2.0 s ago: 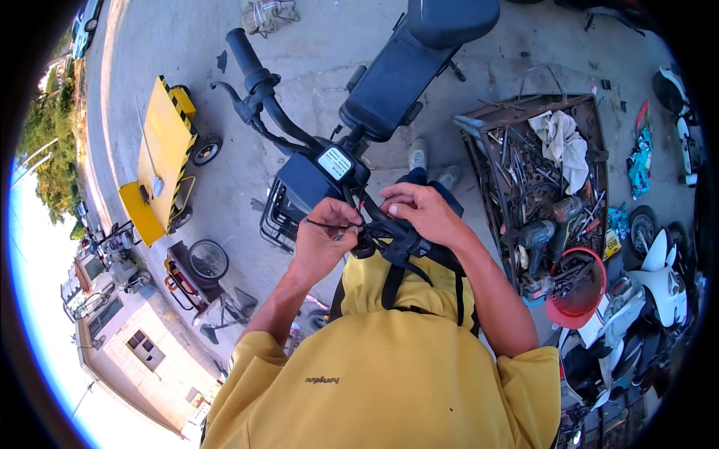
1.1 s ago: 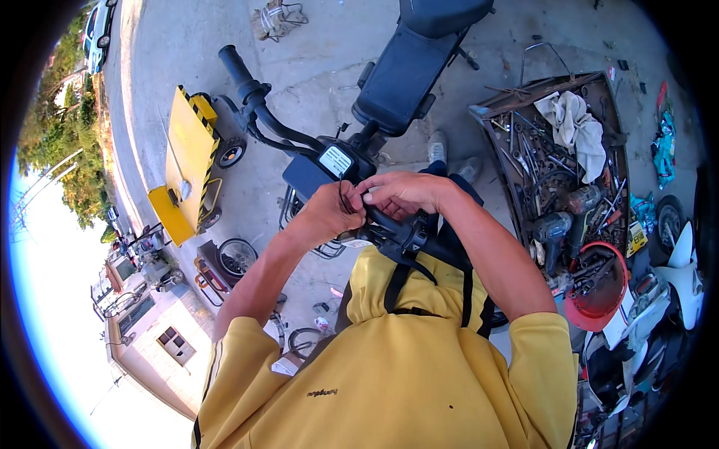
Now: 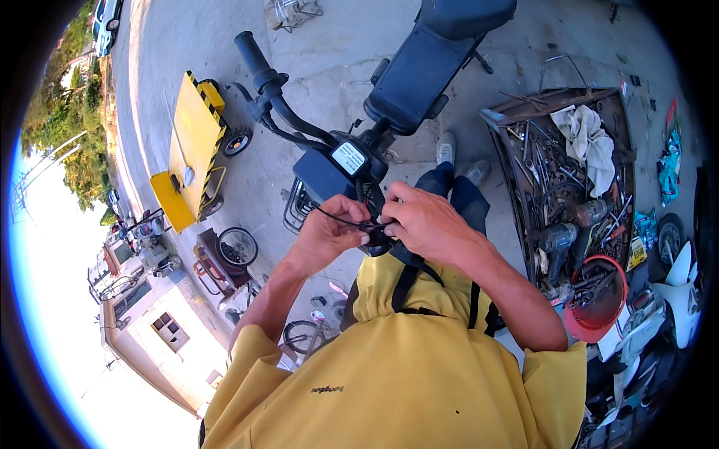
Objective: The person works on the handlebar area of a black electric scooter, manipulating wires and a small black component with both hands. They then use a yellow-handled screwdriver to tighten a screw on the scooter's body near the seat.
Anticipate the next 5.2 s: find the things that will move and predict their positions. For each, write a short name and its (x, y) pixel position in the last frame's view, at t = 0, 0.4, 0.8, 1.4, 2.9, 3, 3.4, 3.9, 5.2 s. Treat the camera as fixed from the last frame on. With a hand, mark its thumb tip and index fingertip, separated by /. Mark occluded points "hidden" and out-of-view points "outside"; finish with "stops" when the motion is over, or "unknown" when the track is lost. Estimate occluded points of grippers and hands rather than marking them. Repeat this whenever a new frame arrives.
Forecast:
black zip tie: (348, 221) (361, 220) (365, 204) (384, 194) hidden hidden hidden hidden (419, 177)
left hand: (365, 239)/(358, 219) (366, 228)/(362, 218) (362, 215)/(360, 211) (373, 209)/(373, 209) (407, 189)/(404, 188) (412, 189)/(410, 186) (432, 187)/(435, 181) (448, 191)/(458, 187) (418, 183)/(424, 176)
right hand: (393, 229)/(392, 222) (376, 211)/(378, 207) (375, 198)/(377, 187) (386, 204)/(375, 187) (423, 205)/(395, 177) (428, 204)/(398, 175) (436, 203)/(402, 172) (441, 200)/(411, 171) (433, 178)/(419, 160)

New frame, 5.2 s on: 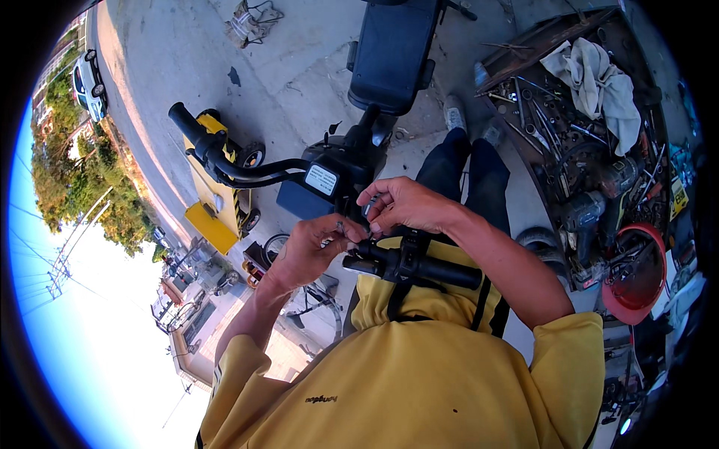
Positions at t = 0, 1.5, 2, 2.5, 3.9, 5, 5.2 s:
black zip tie: (351, 238) (350, 222) (345, 229) (344, 219) (350, 220) (353, 214) (352, 210)
left hand: (351, 244)/(355, 237) (369, 205)/(383, 193) (366, 203)/(376, 190) (357, 211)/(365, 200) (359, 211)/(368, 198) (359, 208)/(371, 195) (361, 205)/(374, 194)
right hand: (374, 228)/(361, 204) (383, 222)/(375, 221) (383, 220)/(374, 220) (379, 220)/(369, 220) (382, 214)/(373, 217) stops

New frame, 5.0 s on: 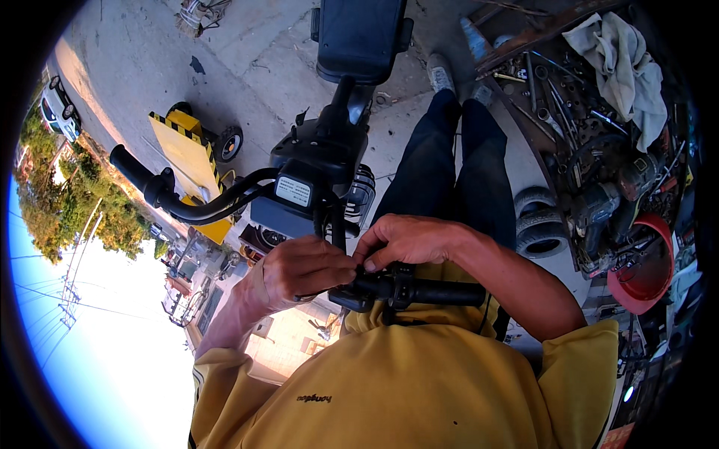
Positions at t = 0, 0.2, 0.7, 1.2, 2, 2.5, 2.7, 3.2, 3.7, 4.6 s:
black zip tie: (331, 287) (330, 281) (352, 264) (351, 267) (342, 276) (334, 274) (336, 279) (360, 269) (362, 265) (369, 263)
left hand: (337, 285)/(348, 272) (339, 276)/(352, 268) (342, 267)/(359, 264) (341, 268)/(359, 264) (361, 319)/(351, 265) (363, 307)/(353, 265) (358, 288)/(353, 272) (351, 287)/(347, 282) (351, 287)/(349, 276) (351, 295)/(355, 283)
right hand: (367, 271)/(356, 268) (367, 271)/(356, 269) (374, 277)/(357, 264) (370, 282)/(353, 262) (371, 288)/(351, 274) (374, 288)/(356, 259) (374, 284)/(356, 250) (381, 235)/(362, 225) (373, 266)/(372, 261) (380, 225)/(382, 226)

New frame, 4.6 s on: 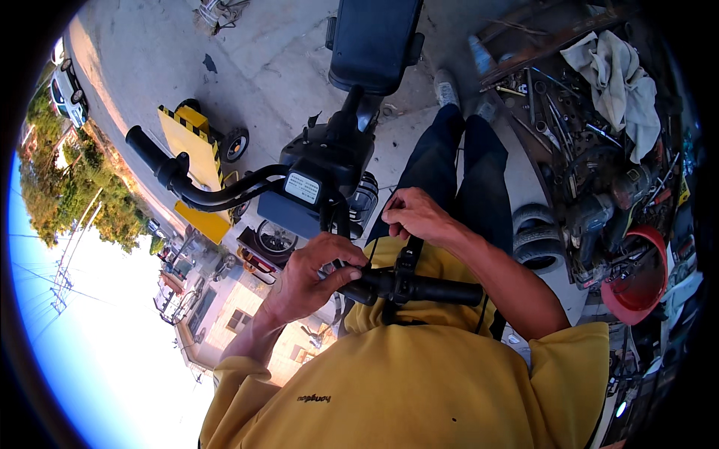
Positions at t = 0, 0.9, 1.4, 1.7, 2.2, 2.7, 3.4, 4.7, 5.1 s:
black zip tie: (373, 247) (364, 261) (363, 261) (364, 259) (365, 262) (355, 270) (330, 304) (336, 308) (345, 296)
left hand: (357, 272)/(361, 260) (348, 267)/(351, 262) (347, 265)/(349, 258) (347, 264)/(349, 259) (348, 267)/(350, 260) (341, 276)/(344, 270) (320, 308)/(324, 303) (325, 310)/(321, 314) (329, 297)/(335, 298)
right hand: (384, 215)/(386, 217) (383, 263)/(378, 255) (378, 265)/(373, 256) (379, 264)/(375, 256) (379, 265)/(373, 257) (367, 272)/(360, 264) (340, 302)/(335, 297) (343, 303)/(339, 296) (349, 294)/(346, 287)

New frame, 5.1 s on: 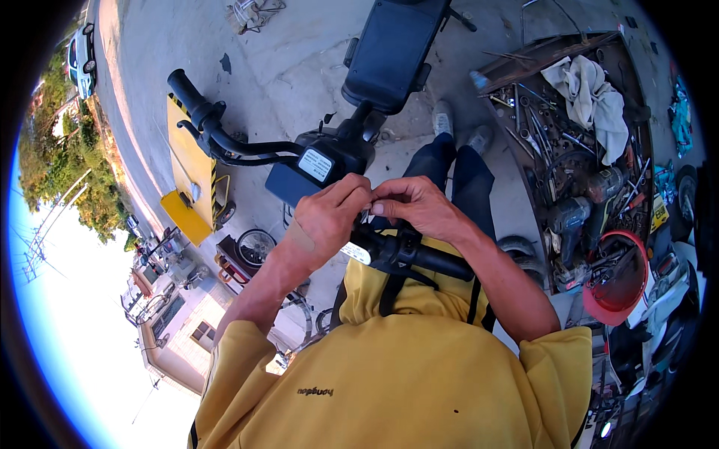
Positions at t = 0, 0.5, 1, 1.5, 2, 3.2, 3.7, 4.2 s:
black zip tie: (370, 210) (379, 199) (380, 191) (398, 171) (395, 164) (356, 192) (395, 158) (406, 167)
left hand: (355, 208)/(364, 203) (362, 197)/(373, 190) (363, 161)/(370, 154) (394, 139)/(398, 132) (375, 203)/(376, 190) (363, 205)/(368, 182) (375, 202)/(376, 190) (385, 234)/(379, 187)
right hand: (373, 210)/(368, 209) (379, 196)/(373, 195) (392, 207)/(391, 206) (394, 193)/(394, 201) (394, 178)/(398, 180) (372, 189)/(380, 185) (390, 168)/(392, 174) (400, 178)/(403, 186)

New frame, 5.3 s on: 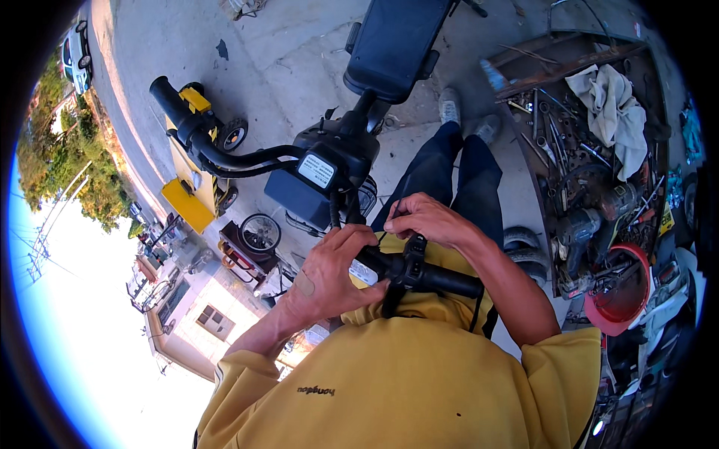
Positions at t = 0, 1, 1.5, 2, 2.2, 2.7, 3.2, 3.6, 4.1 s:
black zip tie: (390, 221) (395, 235) hidden hidden hidden hidden (416, 289) (394, 245) (363, 203)
dark metal scissors: hidden hidden hidden hidden hidden (605, 330) (606, 331) (556, 370) (399, 290)
left hand: (378, 281)/(372, 242) (351, 293)/(366, 266) (376, 318)/(388, 289) (385, 361)/(405, 321) (403, 329)/(399, 305) (434, 330)/(435, 323) (401, 308)/(397, 306) (384, 274)/(382, 269) (364, 223)/(364, 216)
right hand: (387, 227)/(391, 230) (387, 246)/(388, 247) (398, 262)/(400, 263) (516, 262)/(507, 258) (552, 279)/(545, 273) (594, 337)/(599, 335) (606, 336)/(618, 338) (540, 375)/(553, 366) (379, 321)/(440, 317)

